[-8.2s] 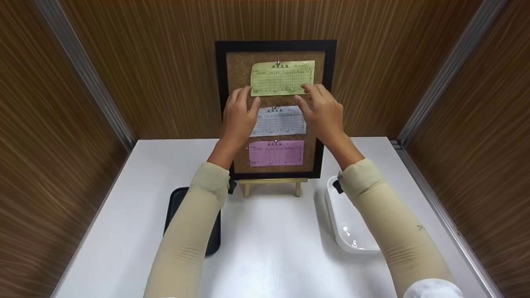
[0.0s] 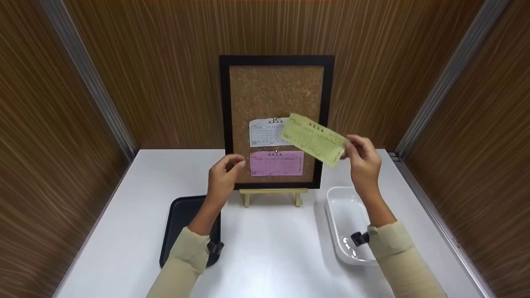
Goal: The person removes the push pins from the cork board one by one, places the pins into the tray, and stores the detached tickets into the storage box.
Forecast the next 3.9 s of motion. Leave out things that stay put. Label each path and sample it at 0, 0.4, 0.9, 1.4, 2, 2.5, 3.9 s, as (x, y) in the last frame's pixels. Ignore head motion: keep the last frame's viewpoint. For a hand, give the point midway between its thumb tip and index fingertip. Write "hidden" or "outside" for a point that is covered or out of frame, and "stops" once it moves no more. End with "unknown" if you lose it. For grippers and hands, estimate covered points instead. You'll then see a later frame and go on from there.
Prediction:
yellow paper ticket: (315, 139) (336, 162) (358, 191) (363, 214) (359, 223) (350, 230) (350, 230)
small metal push pin: (246, 159) (228, 188) (213, 204) (207, 217) (204, 221) hidden hidden
left hand: (249, 159) (233, 185) (219, 201) (212, 212) (210, 218) (210, 220) (252, 153)
right hand: (351, 138) (372, 168) (392, 198) (394, 223) (386, 228) (383, 229) (339, 166)

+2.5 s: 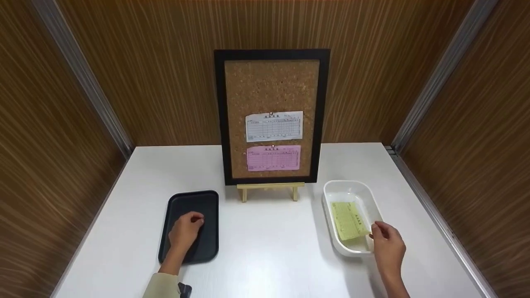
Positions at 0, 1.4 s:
left hand: (208, 216) (249, 148)
right hand: (379, 221) (335, 160)

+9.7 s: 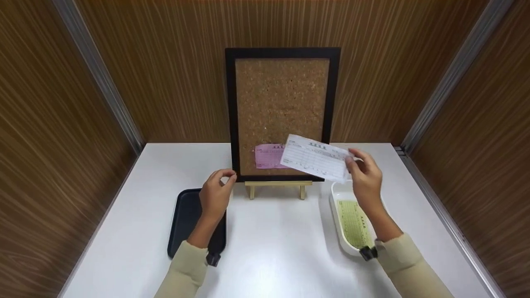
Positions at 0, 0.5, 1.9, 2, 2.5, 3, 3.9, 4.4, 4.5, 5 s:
white paper ticket: (316, 158) (355, 186) (367, 213) (368, 214) (370, 219) (358, 222) stops
small metal push pin: (235, 175) (225, 197) (212, 216) (212, 216) (213, 218) (212, 217) hidden hidden hidden hidden
left hand: (240, 173) (231, 195) (219, 214) (219, 214) (219, 215) (217, 214) (249, 182) (267, 166) (270, 163) (280, 149)
right hand: (353, 153) (388, 188) (397, 218) (398, 218) (395, 218) (395, 220) (357, 187) (337, 167) (334, 164) (321, 155)

